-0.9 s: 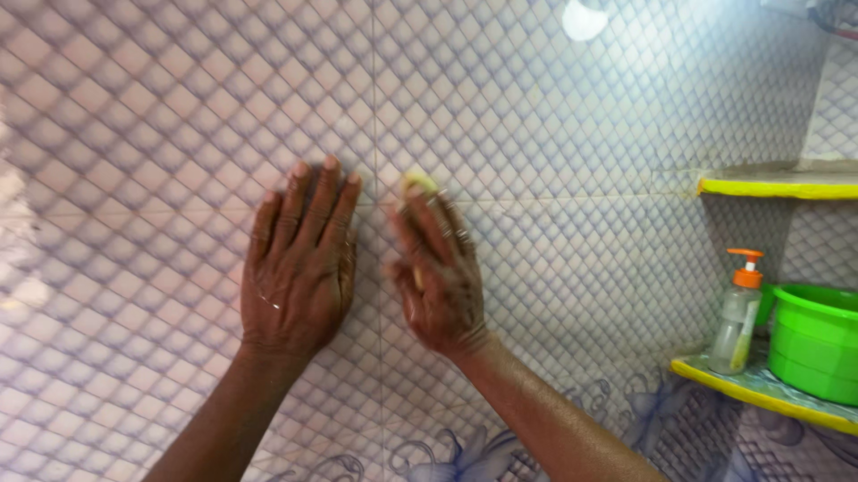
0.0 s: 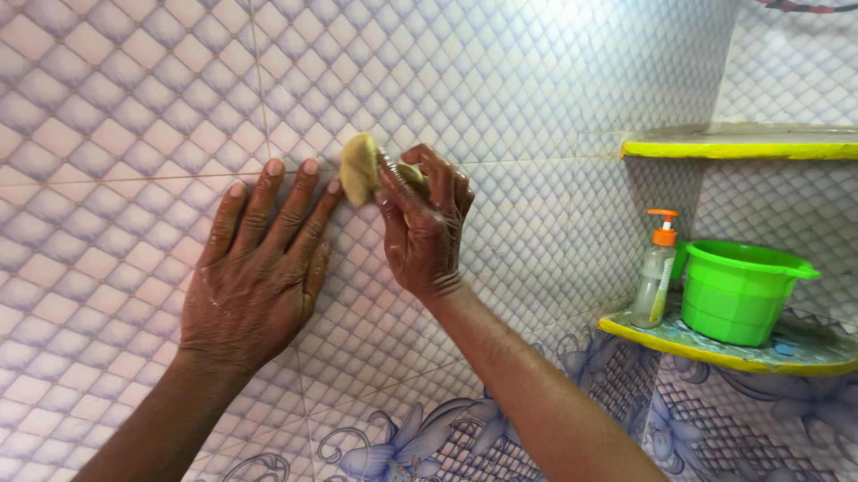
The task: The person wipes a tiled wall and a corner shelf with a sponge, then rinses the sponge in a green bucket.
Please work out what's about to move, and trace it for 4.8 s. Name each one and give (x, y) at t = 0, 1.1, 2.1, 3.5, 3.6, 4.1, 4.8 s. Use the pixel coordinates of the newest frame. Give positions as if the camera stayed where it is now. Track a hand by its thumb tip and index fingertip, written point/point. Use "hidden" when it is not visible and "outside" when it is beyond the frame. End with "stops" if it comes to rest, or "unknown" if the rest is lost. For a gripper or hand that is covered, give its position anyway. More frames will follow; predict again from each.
yellow sponge: (382, 171) (511, 179) (527, 156) (540, 151) (546, 153) (519, 144) (492, 214)
left hand: (323, 253)/(329, 187) (335, 236)/(343, 173) (404, 224)/(410, 169) (472, 187)/(485, 141) (470, 187)/(481, 142) (465, 188)/(475, 140) (373, 279)/(382, 225)
right hand: (416, 194)/(419, 174) (464, 181)/(479, 159) (489, 176)/(504, 151) (533, 169)/(539, 142) (544, 161)/(549, 133) (519, 164)/(524, 140) (459, 240)/(470, 213)

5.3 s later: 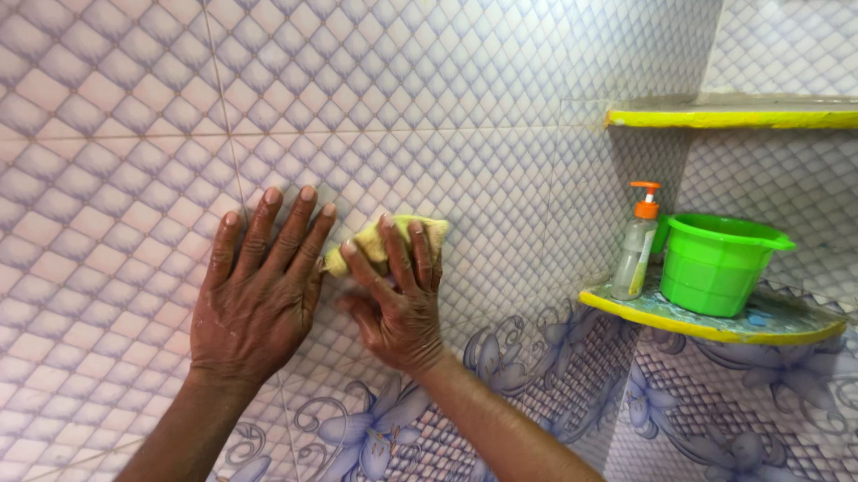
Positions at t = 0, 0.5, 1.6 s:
yellow sponge: (386, 242) (403, 289) (496, 195)
left hand: (322, 266)/(330, 209) (339, 268)/(332, 209) (357, 290)/(335, 213)
right hand: (381, 267)/(393, 228) (384, 317)/(384, 278) (447, 216)/(470, 187)

